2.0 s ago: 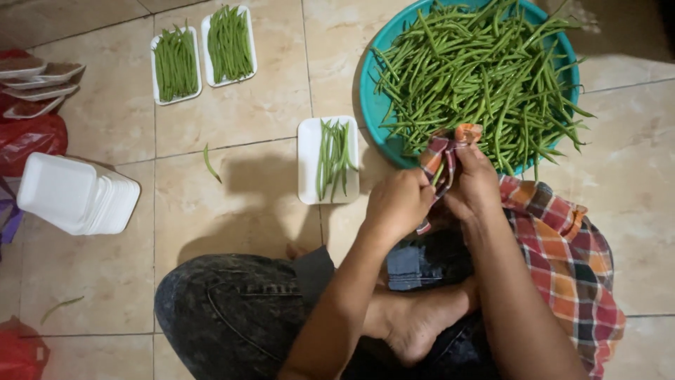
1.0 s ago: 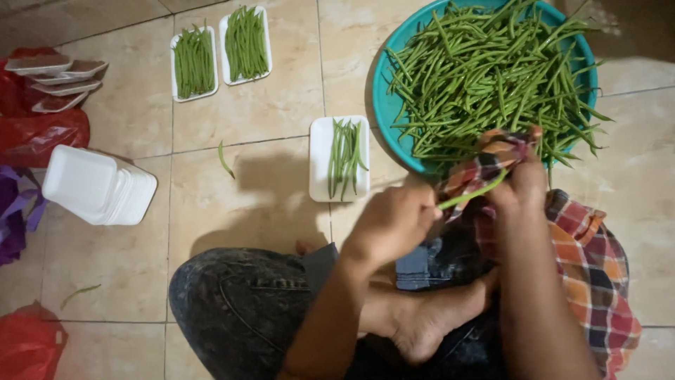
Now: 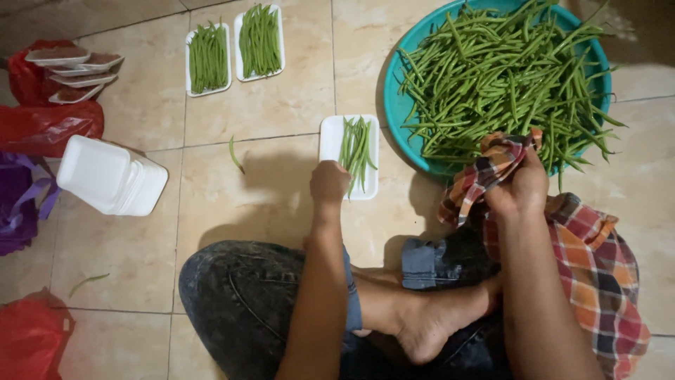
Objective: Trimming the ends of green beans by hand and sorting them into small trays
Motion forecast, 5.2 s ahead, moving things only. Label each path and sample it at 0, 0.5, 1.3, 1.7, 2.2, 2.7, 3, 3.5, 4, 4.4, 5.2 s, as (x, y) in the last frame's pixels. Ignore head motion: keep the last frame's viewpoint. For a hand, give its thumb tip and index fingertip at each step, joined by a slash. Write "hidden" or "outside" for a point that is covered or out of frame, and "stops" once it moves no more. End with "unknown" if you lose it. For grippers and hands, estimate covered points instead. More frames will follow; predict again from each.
long green bean: hidden hidden (455, 138) (469, 149) (484, 187) (502, 207) (479, 163) (455, 133) (481, 178) (500, 176) (444, 186)
left hand: (342, 173)/(345, 175) (364, 161)/(358, 157) (444, 151)/(445, 155) (459, 173)/(455, 179) (470, 208)/(459, 213) (464, 238)/(458, 239) (449, 206)/(444, 215) (437, 181)/(434, 186) (454, 206)/(445, 217) (446, 214)/(434, 230) (442, 146)/(438, 141)
right hand: (519, 132)/(509, 137) (515, 140)/(507, 142) (476, 143)/(471, 145) (460, 154)/(461, 157) (507, 140)/(511, 146) (547, 135)/(546, 144) (531, 126)/(517, 129) (440, 163)/(433, 167) (508, 127)/(502, 135) (552, 131)/(539, 138) (442, 163)/(430, 165)

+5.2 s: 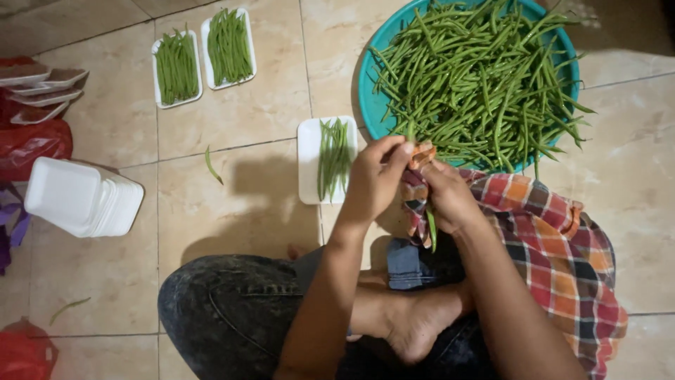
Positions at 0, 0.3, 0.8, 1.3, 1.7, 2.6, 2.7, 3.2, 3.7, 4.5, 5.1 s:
long green bean: (422, 185) (419, 180) (399, 132) (369, 119) (405, 174) (372, 124) (357, 119) (311, 152) (315, 160) (309, 161) (309, 161)
green bean: hidden hidden hidden hidden hidden hidden hidden hidden hidden (437, 128) (445, 172)
left hand: (414, 146)/(411, 140) (417, 126)/(418, 128) (392, 91)/(392, 95) (350, 81)/(366, 75) (429, 128)/(432, 125) (354, 83)/(364, 80) (330, 79)/(341, 76) (311, 121)/(309, 119) (321, 125)/(315, 120) (433, 150)/(433, 146) (443, 185)/(442, 179)
right hand: (419, 161)/(408, 163) (419, 159)/(415, 170) (415, 161)/(410, 174) (450, 148)/(436, 147) (431, 149)/(422, 160) (407, 171)/(402, 183) (406, 174)/(402, 185) (420, 166)/(414, 175) (472, 144)/(460, 153) (463, 147)/(451, 148) (464, 154)/(456, 156)

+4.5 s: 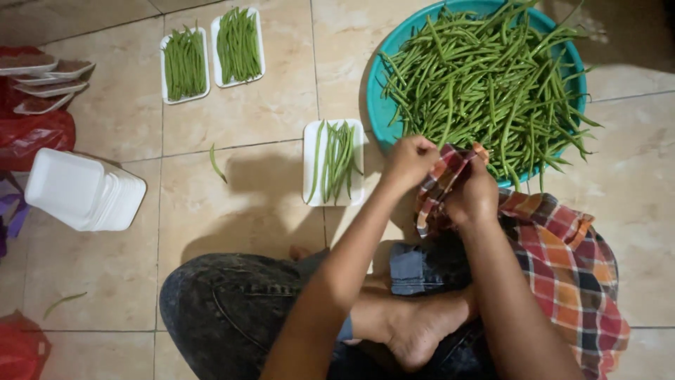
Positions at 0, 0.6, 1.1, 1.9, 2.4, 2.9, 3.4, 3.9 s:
green bean: (445, 132) (453, 176) (469, 201) (435, 149) (448, 154) (433, 164) (466, 179) (432, 154)
left hand: (441, 154)/(440, 151) (450, 189)/(449, 184) (455, 219)/(456, 219) (438, 162)/(435, 164) (438, 171)/(440, 173) (437, 172)/(436, 165) (452, 197)/(452, 191) (428, 163)/(433, 158)
right hand: (470, 152)/(459, 153) (471, 159)/(462, 161) (493, 141)/(487, 143) (455, 142)/(451, 144) (481, 138)/(480, 143) (442, 150)/(435, 145) (491, 140)/(483, 137) (452, 143)/(441, 150)

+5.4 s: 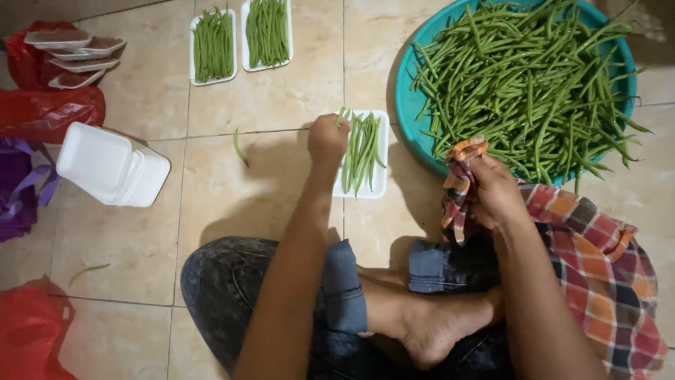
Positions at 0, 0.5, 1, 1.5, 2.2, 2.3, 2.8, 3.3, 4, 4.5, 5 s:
green bean: hidden hidden (456, 139) (487, 174) (442, 138) (426, 130) (348, 141) (347, 139) hidden hidden hidden
left hand: (344, 121)/(344, 125) (347, 120)/(341, 117) (453, 142)/(458, 132) (472, 185)/(476, 166) (447, 147)/(442, 143) (433, 136)/(427, 134) (345, 148)/(339, 143) (344, 148)/(339, 147) (375, 139)/(368, 131) (441, 147)/(436, 151) (460, 159)/(455, 153)
right hand: (464, 158)/(459, 164) (462, 156)/(461, 168) (471, 150)/(463, 155) (500, 149)/(489, 151) (453, 154)/(444, 164) (447, 161)/(442, 171) (462, 163)/(455, 173) (458, 158)/(451, 171) (498, 140)/(487, 145) (500, 141)/(491, 145) (481, 145)/(471, 142)

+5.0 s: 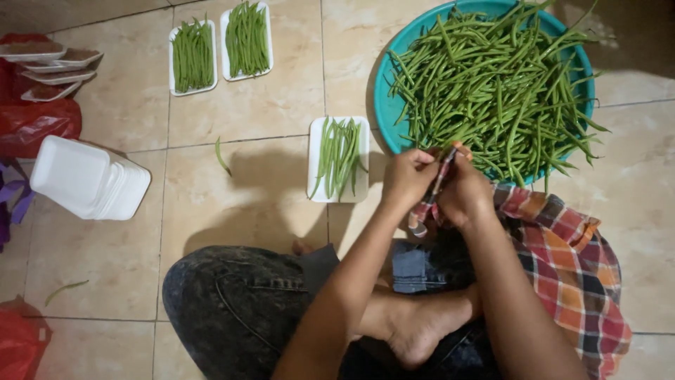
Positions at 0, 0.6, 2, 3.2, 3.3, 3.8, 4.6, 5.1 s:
plaid cloth: (553, 248) (548, 249) (547, 248) (540, 228) (536, 221) (527, 210) stops
green bean: (435, 158) (438, 183) (415, 176) (426, 155) (420, 145) (410, 136) (427, 138) (404, 119)
left hand: (439, 163)/(435, 157) (447, 184)/(445, 177) (417, 176)/(421, 175) (425, 168)/(427, 159) (410, 165)/(413, 159) (406, 137)/(404, 134) (413, 157)/(416, 158) (395, 130)/(400, 129)
right hand: (459, 149)/(449, 147) (456, 158)/(448, 166) (422, 168)/(417, 172) (440, 122)/(435, 125) (438, 117)/(433, 119) (427, 109)/(422, 113) (450, 102)/(454, 104) (413, 108)/(413, 107)

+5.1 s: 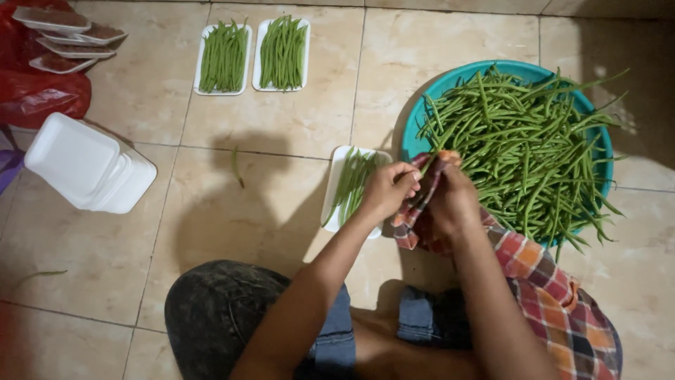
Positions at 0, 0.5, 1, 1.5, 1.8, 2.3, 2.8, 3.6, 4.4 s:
plaid cloth: (534, 277) (533, 276) (542, 283) (534, 276) (533, 277) (531, 275) (530, 271) (511, 264) (514, 265)
green bean: (427, 165) (435, 183) (455, 184) (431, 181) (406, 165) (401, 157) (400, 158) (401, 164) (396, 161)
left hand: (417, 173)/(421, 174) (426, 193)/(430, 192) (425, 202)/(429, 205) (428, 190)/(431, 190) (409, 163)/(404, 153) (407, 160)/(407, 153) (406, 160)/(406, 153) (403, 161)/(403, 155) (393, 154)/(393, 149)
right hand: (439, 158)/(439, 157) (447, 163)/(444, 162) (494, 158)/(491, 156) (438, 163)/(431, 161) (431, 172)/(426, 173) (412, 177)/(406, 185) stops

